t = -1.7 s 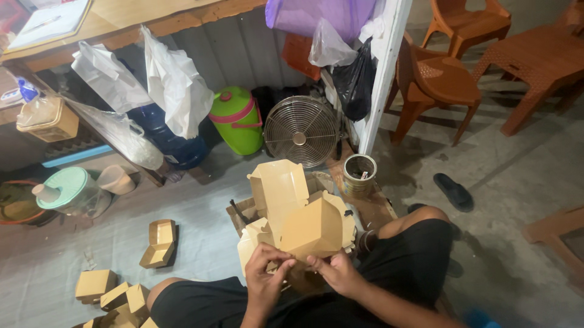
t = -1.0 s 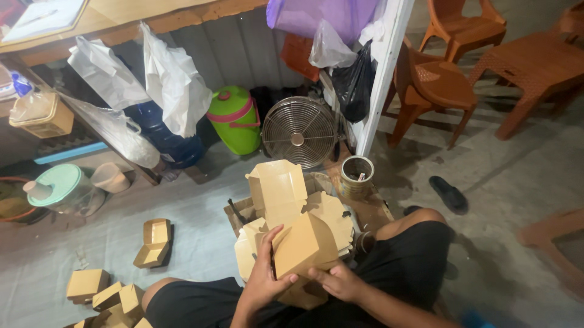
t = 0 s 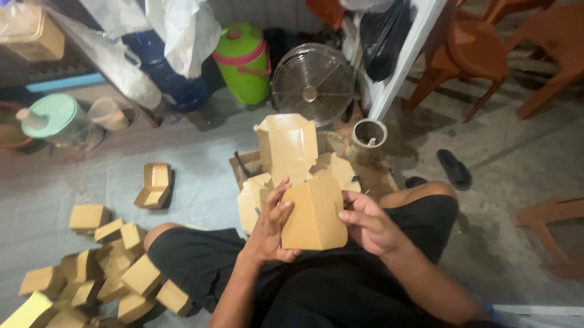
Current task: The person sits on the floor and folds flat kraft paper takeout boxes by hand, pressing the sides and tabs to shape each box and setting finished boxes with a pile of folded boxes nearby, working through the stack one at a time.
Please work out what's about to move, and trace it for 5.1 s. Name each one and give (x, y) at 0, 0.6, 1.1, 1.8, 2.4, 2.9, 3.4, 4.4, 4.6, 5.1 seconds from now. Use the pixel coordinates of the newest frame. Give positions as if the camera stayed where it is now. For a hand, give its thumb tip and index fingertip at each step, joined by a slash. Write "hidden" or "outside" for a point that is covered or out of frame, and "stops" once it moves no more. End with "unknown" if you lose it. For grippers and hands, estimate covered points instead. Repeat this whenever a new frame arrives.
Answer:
folded kraft takeout box: (313, 215) (302, 217) (305, 217) (268, 189) (148, 217) stops
kraft takeout box blank: (287, 148) (287, 148) (287, 148) (287, 148) (289, 175) (299, 185) (308, 196) (276, 183) (276, 181) (290, 184)
left hand: (303, 249)/(291, 201) (302, 248)/(294, 218) (303, 246)/(301, 224) (241, 198)/(218, 181) (258, 198)/(251, 188) (291, 200)/(287, 193) (299, 217)/(296, 189) (278, 195)/(261, 188) (278, 195)/(263, 189) (285, 203)/(281, 188)
right hand: (343, 214)/(328, 200) (338, 209)/(337, 203) (337, 213)/(338, 212) (355, 187)/(357, 169) (301, 197)/(313, 179) (314, 201)/(307, 187) (317, 213)/(305, 211) (367, 229)/(360, 224) (349, 213)/(349, 204) (353, 170)/(368, 152)

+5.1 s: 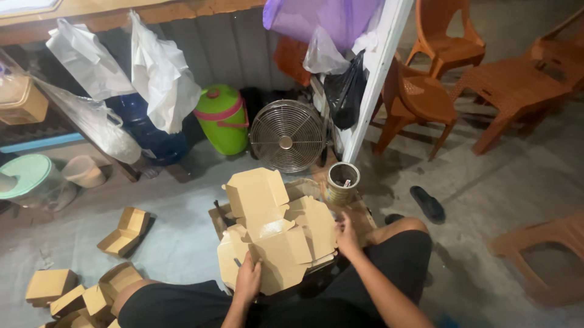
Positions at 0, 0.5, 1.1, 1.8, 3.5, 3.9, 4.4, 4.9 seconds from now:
left hand: (265, 249)/(260, 234) (268, 251)/(264, 240) (269, 252)/(264, 242) (272, 253)/(267, 245) outside outside outside (274, 245)/(270, 250)
right hand: (328, 211)/(340, 193) (326, 207)/(332, 210) stops

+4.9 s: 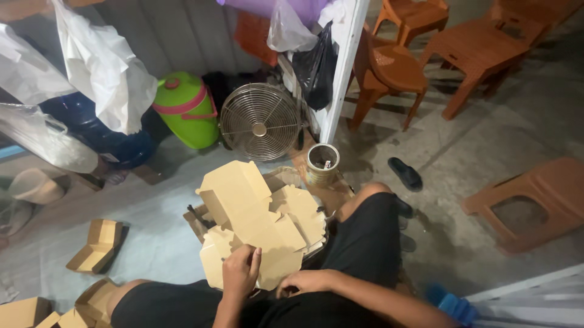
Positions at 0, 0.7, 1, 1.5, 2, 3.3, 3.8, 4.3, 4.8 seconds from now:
kraft takeout box blank: (253, 221) (253, 221) (253, 221) (250, 225) (260, 226) (273, 216) (270, 214) (266, 223) (326, 164)
left hand: (262, 246)/(258, 251) (267, 244)/(263, 250) (260, 242)/(256, 250) (241, 246)/(206, 244) (255, 257)/(247, 254) (268, 262)/(261, 235) (269, 262)/(257, 236) (243, 255)/(234, 244) (243, 250)/(208, 237)
right hand: (281, 308)/(272, 303) (270, 300)/(265, 293) (269, 314)/(265, 303) (266, 268)/(261, 241) (279, 292)/(263, 257) (255, 249)/(258, 249) (254, 249)/(249, 243) (275, 232)/(269, 233) (334, 217)/(328, 210)

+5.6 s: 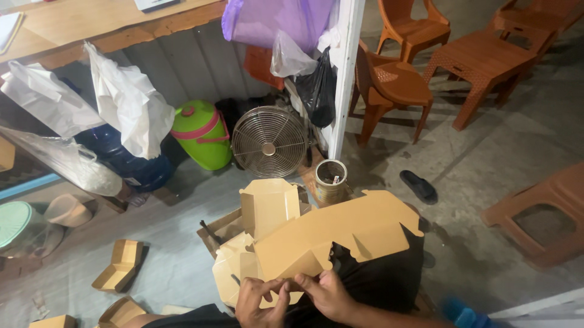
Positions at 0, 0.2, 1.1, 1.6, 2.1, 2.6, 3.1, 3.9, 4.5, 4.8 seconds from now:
kraft takeout box blank: (336, 232) (344, 240) (341, 236) (344, 244) (338, 244) (331, 232) (315, 238) (310, 243) (282, 253) (283, 264)
left hand: (287, 283)/(279, 280) (283, 283)/(275, 281) (287, 282)/(281, 282) (284, 276)/(277, 276) (288, 280)/(270, 249) (276, 275)/(272, 253) (280, 277)/(270, 259) (274, 312)/(273, 267) (293, 284)/(270, 255) (293, 303)/(290, 287)
right hand: (301, 276)/(289, 272) (299, 277)/(291, 268) (301, 277)/(290, 267) (298, 274)/(289, 268) (299, 280)/(287, 268) (297, 278)/(285, 267) (296, 276)/(289, 259) (291, 277)/(279, 265) (307, 293)/(295, 278) (306, 309)/(300, 306)

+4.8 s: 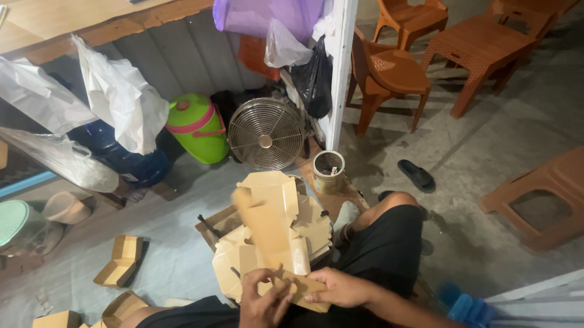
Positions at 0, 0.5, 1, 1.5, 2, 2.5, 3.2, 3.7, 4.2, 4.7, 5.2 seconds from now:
kraft takeout box blank: (281, 255) (288, 262) (287, 262) (284, 263) (295, 263) (297, 264) (292, 261) (298, 262) (306, 263) (309, 261) (306, 257)
left hand: (291, 293)/(288, 278) (291, 309)/(294, 295) (288, 315)/(287, 306) (284, 305)/(284, 297) (289, 312)/(292, 298) (293, 311)/(291, 303) (293, 310)/(291, 294) (308, 301)/(282, 244) (313, 307)/(291, 250) (307, 306)/(294, 254) (321, 314)/(277, 252)
right hand: (304, 299)/(299, 296) (297, 291)/(293, 298) (297, 296)/(297, 302) (299, 293)/(295, 295) (301, 294)/(294, 298) (303, 278)/(296, 292) (298, 295)/(299, 292) (298, 293)/(291, 291) (304, 303)/(290, 297) (305, 304)/(296, 298) (299, 266)/(284, 264)

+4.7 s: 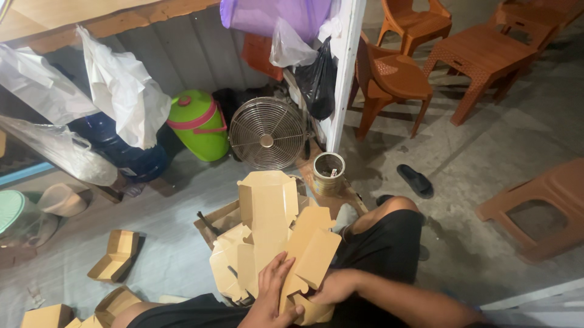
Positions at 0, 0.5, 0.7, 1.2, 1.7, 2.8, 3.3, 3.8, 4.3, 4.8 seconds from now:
kraft takeout box blank: (308, 262) (305, 257) (299, 260) (298, 253) (306, 241) (334, 271) (334, 273) (337, 276) (332, 277) (332, 272)
left hand: (305, 307)/(294, 255) (320, 316)/(278, 252) (306, 302)/(284, 256) (294, 291)/(244, 243) (258, 257)/(259, 246) (286, 292)/(281, 254) (283, 301)/(285, 277) (291, 305)/(272, 274) (282, 307)/(276, 287) (300, 307)/(290, 289)
right hand: (303, 305)/(294, 298) (299, 267)/(284, 264) (300, 269)/(284, 268) (305, 312)/(283, 266) (302, 308)/(286, 295) (296, 294)/(294, 291) (295, 298)/(301, 297) (300, 303)/(301, 300) (297, 298)/(293, 303) (302, 306)/(298, 304)

